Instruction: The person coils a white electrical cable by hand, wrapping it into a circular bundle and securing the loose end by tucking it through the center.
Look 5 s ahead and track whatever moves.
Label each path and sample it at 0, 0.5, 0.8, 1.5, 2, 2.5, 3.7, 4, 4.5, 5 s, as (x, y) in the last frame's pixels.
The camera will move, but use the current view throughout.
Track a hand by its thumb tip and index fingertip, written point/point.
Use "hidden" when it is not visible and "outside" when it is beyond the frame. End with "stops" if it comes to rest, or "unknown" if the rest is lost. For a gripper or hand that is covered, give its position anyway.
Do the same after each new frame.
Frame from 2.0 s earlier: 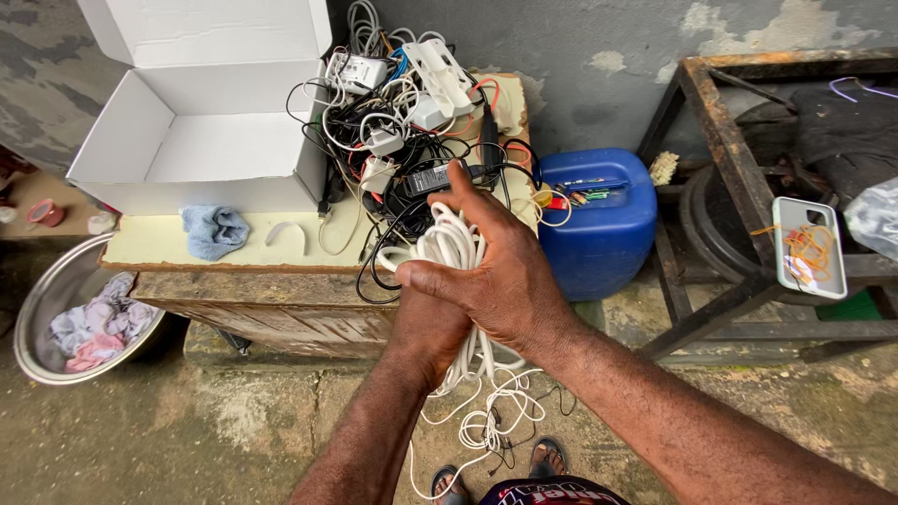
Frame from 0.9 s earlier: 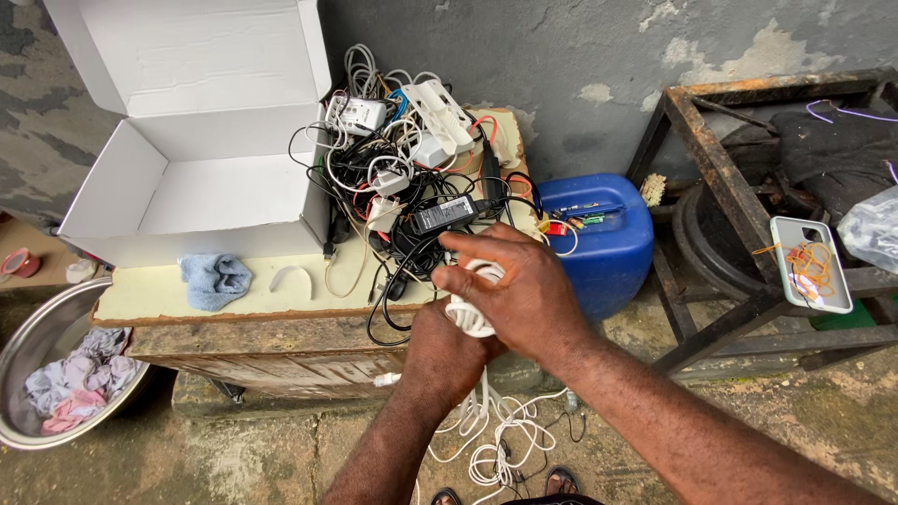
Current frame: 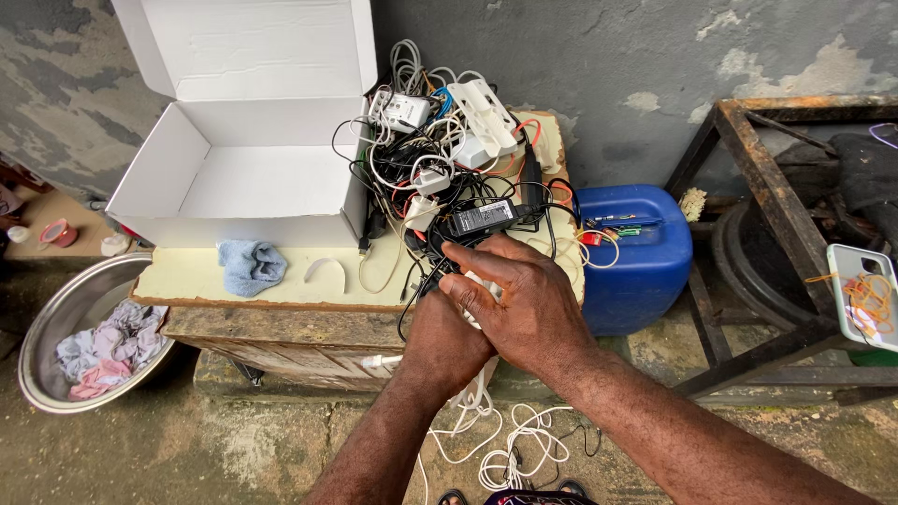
white electrical cable: (477, 299) (480, 300) (476, 303) (479, 298) (381, 283) (333, 314) (467, 290) (470, 299) (446, 304) (442, 305)
left hand: (504, 333)/(482, 319) (510, 324)/(496, 323) (513, 319)/(497, 325) (503, 328)/(488, 307) (400, 255)/(395, 255) (359, 267)/(364, 261) (491, 311)/(480, 294) (508, 299)/(491, 284) (474, 288)/(476, 283) (467, 284)/(472, 284)
right hand: (454, 283)/(449, 248) (461, 293)/(455, 276) (476, 294)/(464, 271) (465, 286)/(465, 230) (471, 359)/(457, 346) (518, 352)/(506, 341) (502, 334)/(489, 313) (517, 340)/(497, 337) (495, 328)/(488, 314) (469, 344)/(474, 327)

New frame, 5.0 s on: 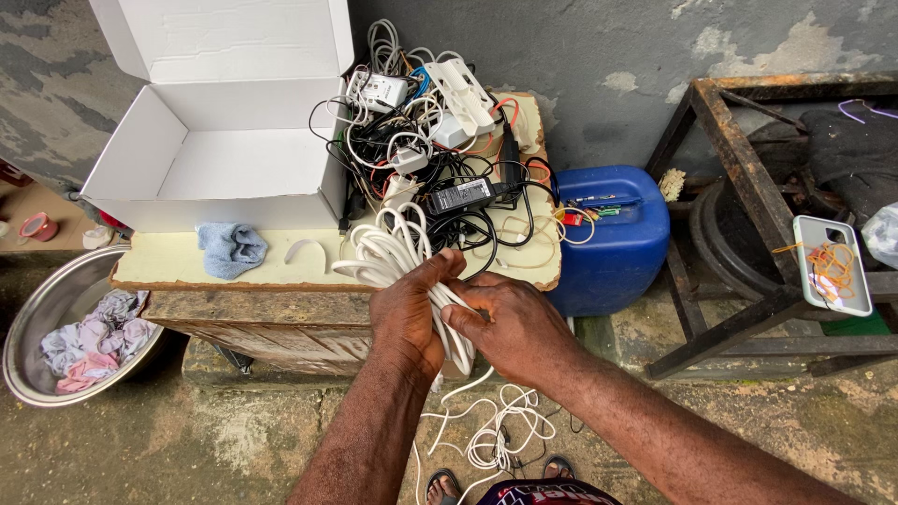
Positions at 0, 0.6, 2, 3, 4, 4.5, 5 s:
white electrical cable: (421, 276) (421, 265) (417, 274) (450, 274) (339, 255) (479, 298) (452, 269)
left hand: (445, 255)/(451, 256) (442, 242)/(446, 243) (450, 269)/(443, 270) (484, 266)/(488, 264) (318, 202)/(321, 219) (511, 312)/(499, 298) (478, 272)/(469, 270)
right hand: (447, 313)/(453, 298) (455, 303)/(456, 282) (528, 296)/(514, 277) (483, 327)/(485, 304) (551, 347)/(538, 339) (533, 295)/(527, 286) (534, 281)/(519, 263)

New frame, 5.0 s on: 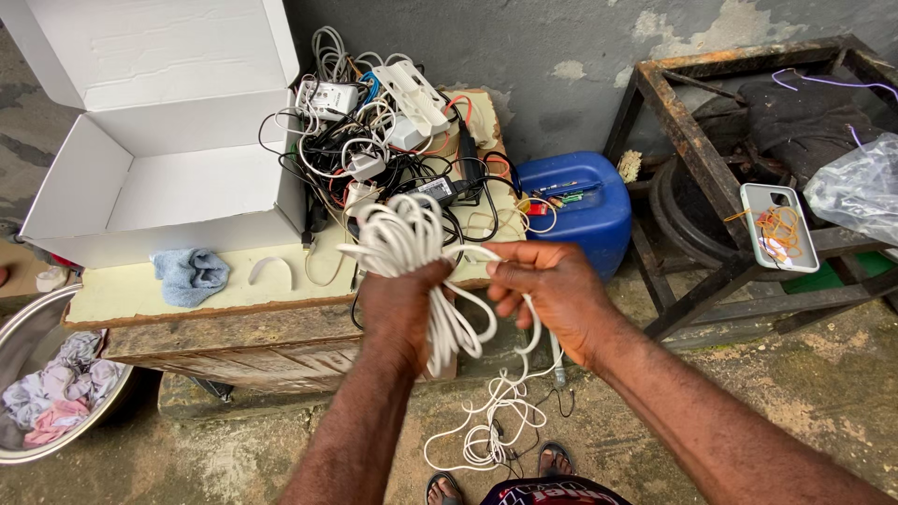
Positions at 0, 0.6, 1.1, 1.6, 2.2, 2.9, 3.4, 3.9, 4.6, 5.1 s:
white electrical cable: (418, 269) (448, 280) (410, 265) (444, 278) (415, 264) (407, 264) (408, 252) (405, 250) (440, 282) (344, 261)
left hand: (444, 269)/(436, 269) (480, 291)/(468, 264) (438, 263)/(428, 262) (481, 293)/(471, 259) (442, 262)/(436, 246) (440, 260)/(427, 251) (453, 256)/(443, 242) (445, 247)/(428, 243) (475, 293)/(474, 286) (362, 246)/(362, 243)
right hand: (498, 271)/(483, 256) (493, 248)/(485, 224) (480, 272)/(468, 235) (479, 262)/(474, 222) (454, 277)/(444, 258) (417, 340)/(436, 285) (444, 327)/(448, 288) (443, 329)/(450, 279) (495, 262)/(481, 241) (494, 302)/(480, 288)

